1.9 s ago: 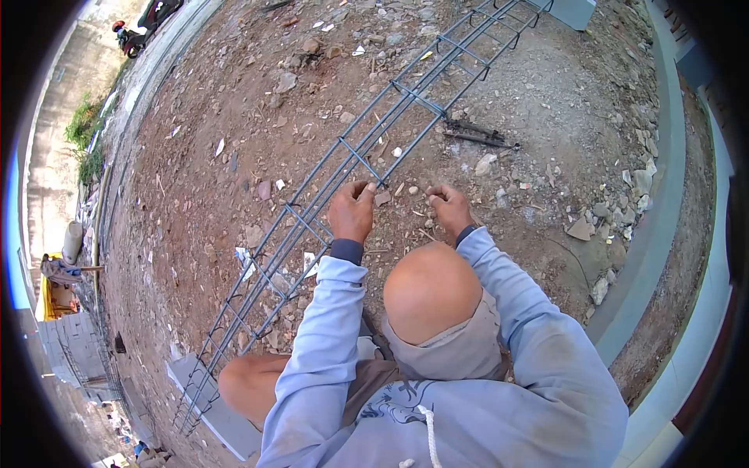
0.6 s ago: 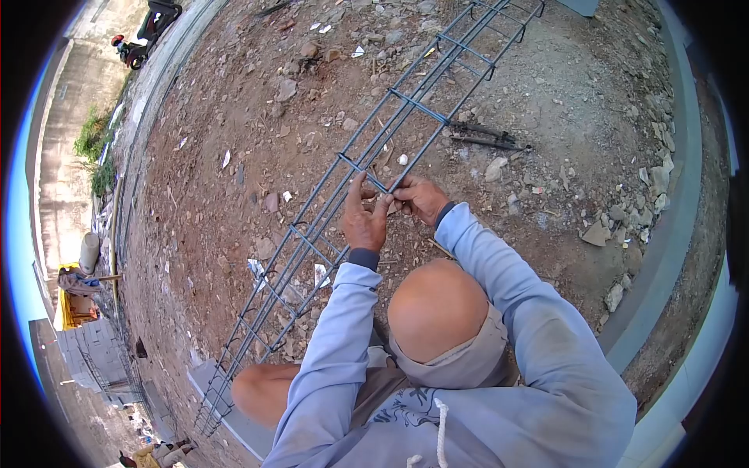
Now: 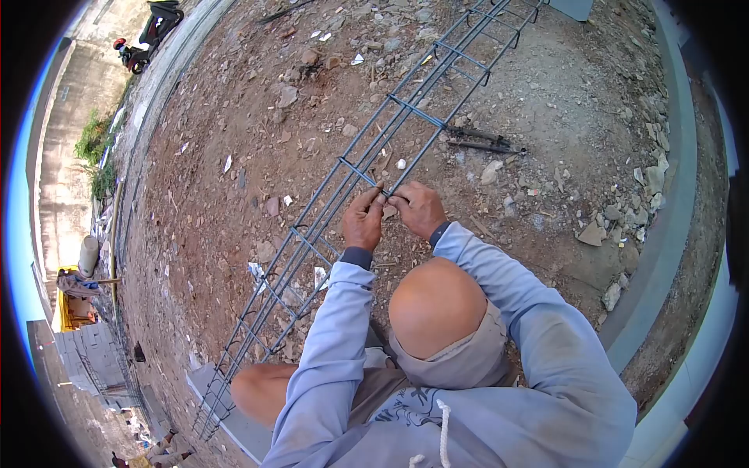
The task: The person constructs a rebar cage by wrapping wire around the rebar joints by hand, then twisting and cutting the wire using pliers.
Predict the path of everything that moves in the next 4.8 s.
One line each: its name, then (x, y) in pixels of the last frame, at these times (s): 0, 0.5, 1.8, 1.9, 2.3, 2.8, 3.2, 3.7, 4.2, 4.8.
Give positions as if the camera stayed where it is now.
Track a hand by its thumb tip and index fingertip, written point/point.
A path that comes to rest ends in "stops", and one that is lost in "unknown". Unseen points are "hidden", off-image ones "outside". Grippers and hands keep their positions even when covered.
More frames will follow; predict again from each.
thin tie wire: (386, 197) (388, 196) (386, 202) (388, 202) (384, 200) (384, 196) (386, 195) (393, 202) (401, 208) (397, 197)
left hand: (384, 199)/(379, 185) (378, 191)/(386, 192) (388, 212)/(389, 213) (384, 201)/(390, 207) (378, 194)/(384, 199) (381, 191)/(383, 191) (377, 196)/(377, 194) (383, 215)/(388, 202) (387, 194)/(390, 197) (389, 196)/(388, 205)
right hand: (394, 202)/(398, 197) (395, 200)/(401, 197) (392, 198)/(402, 197) (391, 199)/(398, 200) (387, 197)/(398, 202) (386, 195)/(397, 200) (388, 196)/(397, 200) (404, 209)/(398, 216) (413, 221)/(411, 219) (407, 195)/(415, 187)

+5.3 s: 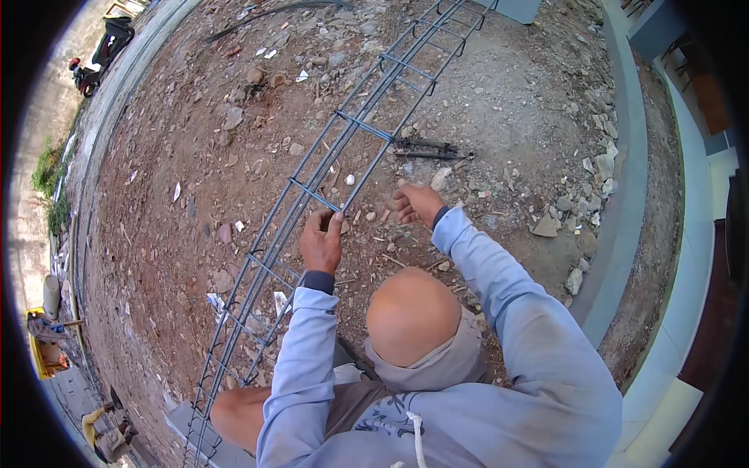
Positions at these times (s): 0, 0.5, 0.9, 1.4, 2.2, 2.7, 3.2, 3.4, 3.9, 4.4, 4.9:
black-handled pliers: (429, 151) (435, 151) (456, 178) (558, 146) (377, 205) (384, 202) (381, 211) (372, 224) (378, 250) (387, 230) (395, 241)
left hand: (339, 215)/(332, 216) (338, 217)/(355, 215) (339, 222)/(354, 217) (344, 221)/(357, 222) (350, 226)/(358, 219) (350, 226)/(358, 216) (351, 228)/(360, 220) (351, 231)/(361, 224) (345, 217)/(372, 208) (356, 200)/(367, 205) (362, 209)/(383, 211)
right hand: (401, 185)/(396, 199) (448, 152)/(442, 162) (461, 157)/(462, 164) (589, 152)/(570, 107) (390, 206)/(389, 191) (396, 214)/(397, 191) (383, 216)/(391, 200) (380, 232)/(393, 225) (368, 249)/(377, 257) (422, 256)/(424, 204) (410, 252)/(419, 261)

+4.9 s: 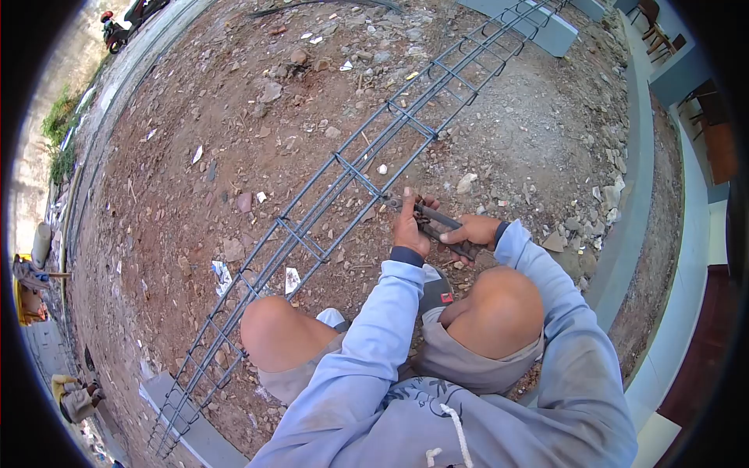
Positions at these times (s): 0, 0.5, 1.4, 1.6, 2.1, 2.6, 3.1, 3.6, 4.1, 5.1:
black-handled pliers: (434, 223) (434, 204) (431, 211) (437, 220) (435, 200) (434, 209) (432, 216) (434, 214) (430, 228) (427, 243)
thin tie wire: (387, 198) (384, 195) (384, 196) (385, 198) (382, 195) (383, 195) (384, 196) (384, 193) (384, 197) (401, 214)
left hand: (403, 192)/(421, 198) (399, 182)/(419, 183) (404, 189)/(422, 197) (404, 192)/(424, 195) (401, 182)/(420, 183) (413, 188)/(421, 193) (407, 191)/(421, 195) (403, 188)/(421, 196) (405, 201)/(418, 204) (408, 216)/(415, 216)
right hand: (444, 237)/(448, 248) (455, 241)/(465, 190) (454, 235)/(464, 233) (446, 240)/(460, 244) (469, 210)/(471, 182) (456, 222)/(465, 214) (446, 243)/(461, 230) (455, 237)/(463, 226) (437, 255)/(449, 242) (432, 263)/(436, 263)

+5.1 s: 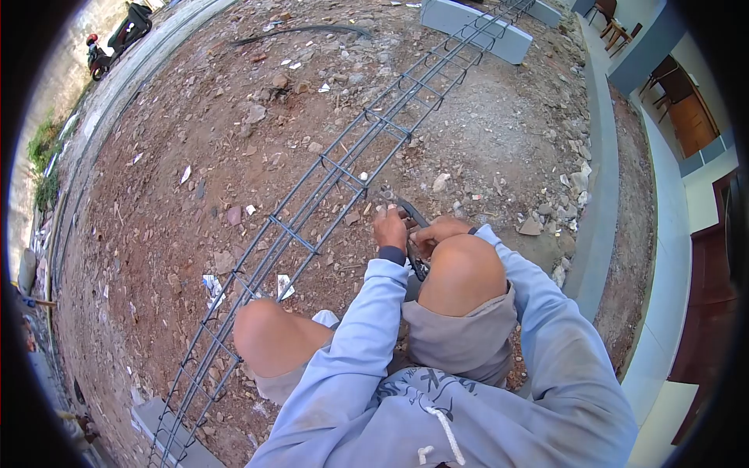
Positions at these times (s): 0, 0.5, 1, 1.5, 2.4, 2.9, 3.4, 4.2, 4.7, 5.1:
black-handled pliers: (412, 227) (406, 206) (402, 212) (400, 217) (391, 215) (394, 213) (413, 212) (442, 203) (417, 210) (394, 197)
thin tie wire: (385, 205) (383, 209) (375, 210) (374, 211) (372, 211) (373, 210) (386, 196) (379, 167) hidden hidden
left hand: (392, 205)/(398, 207) (380, 211)/(384, 206) (377, 213)/(381, 215) (374, 213)/(379, 213) (373, 213)/(380, 213) (376, 213)/(382, 218) (385, 197)/(391, 201) (378, 168)/(385, 170) (408, 188)/(418, 201) (371, 174)/(392, 178)
right hand: (419, 245)/(422, 246) (408, 223)/(404, 221) (421, 232)/(420, 230) (417, 238)/(417, 232) (398, 240)/(405, 246) (405, 239)/(406, 246) (418, 235)/(421, 241) (446, 232)/(450, 237) (447, 227)/(449, 207) (462, 364)/(468, 366)

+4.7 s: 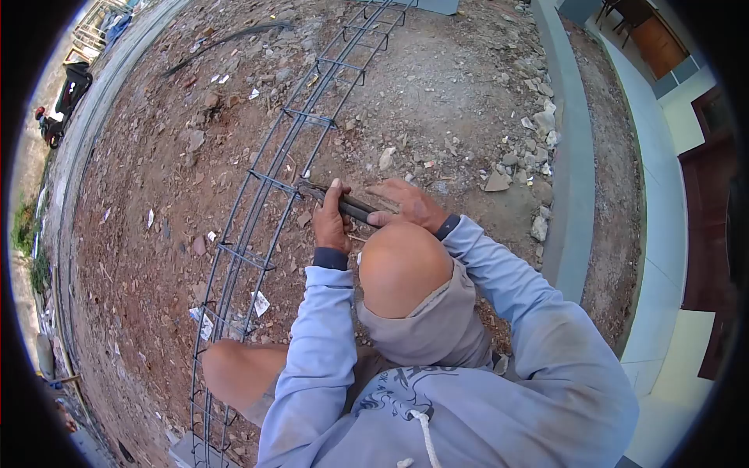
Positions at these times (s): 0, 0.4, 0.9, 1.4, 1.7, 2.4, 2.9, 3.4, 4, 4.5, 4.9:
black-handled pliers: (345, 205) (337, 222) (299, 275) (254, 261) (238, 204) (450, 60) (397, 20) (419, 29) (407, 56) (412, 32) (425, 28)
white stone block: hidden hidden hidden (519, 322) (597, 220) outside outside (529, 47) hidden hidden hidden
left hand: (331, 184)/(347, 193) (293, 179)/(316, 177) (254, 204)/(277, 200) (138, 107)/(163, 100) (133, 1)/outside outside outside outside outside outside outside
right hand: (378, 216)/(378, 192) (449, 342)/(457, 341) (416, 350)/(434, 341) (517, 341)/(554, 282) (600, 235)/(618, 189) (586, 1)/outside outside (529, 50)/(527, 48) (503, 49)/(501, 48) outside outside

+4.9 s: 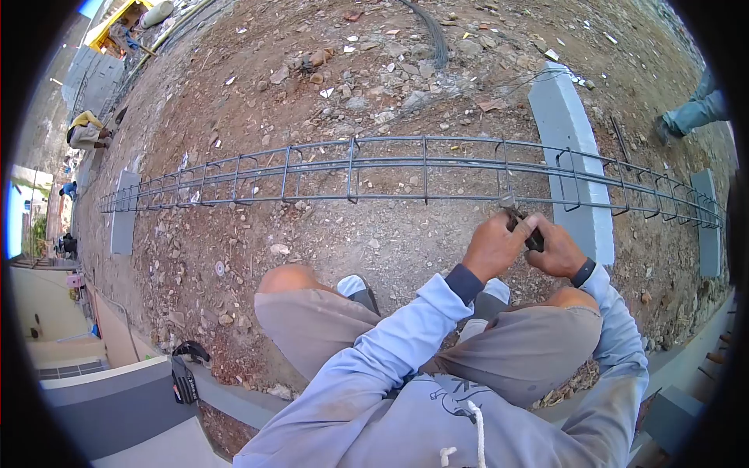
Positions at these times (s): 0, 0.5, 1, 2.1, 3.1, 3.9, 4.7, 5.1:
black-handled pliers: (527, 230) (507, 241) (501, 241) stops
thin tie wire: hidden (435, 176) (436, 148) (374, 227) (354, 197) (349, 198) stops
left hand: (525, 216)/(517, 228) (407, 163)/(454, 177) (387, 75)/(422, 100) (367, 215)/(371, 226) (348, 182)/(349, 182) (339, 194)/(344, 192) (343, 206)/(349, 205) (349, 198)/(354, 200)
right hand: (531, 255)/(530, 226) (477, 243)/(460, 237) (467, 172)/(450, 174) (382, 233)/(380, 231) (359, 203)/(360, 205) (348, 201)/(357, 211) stops

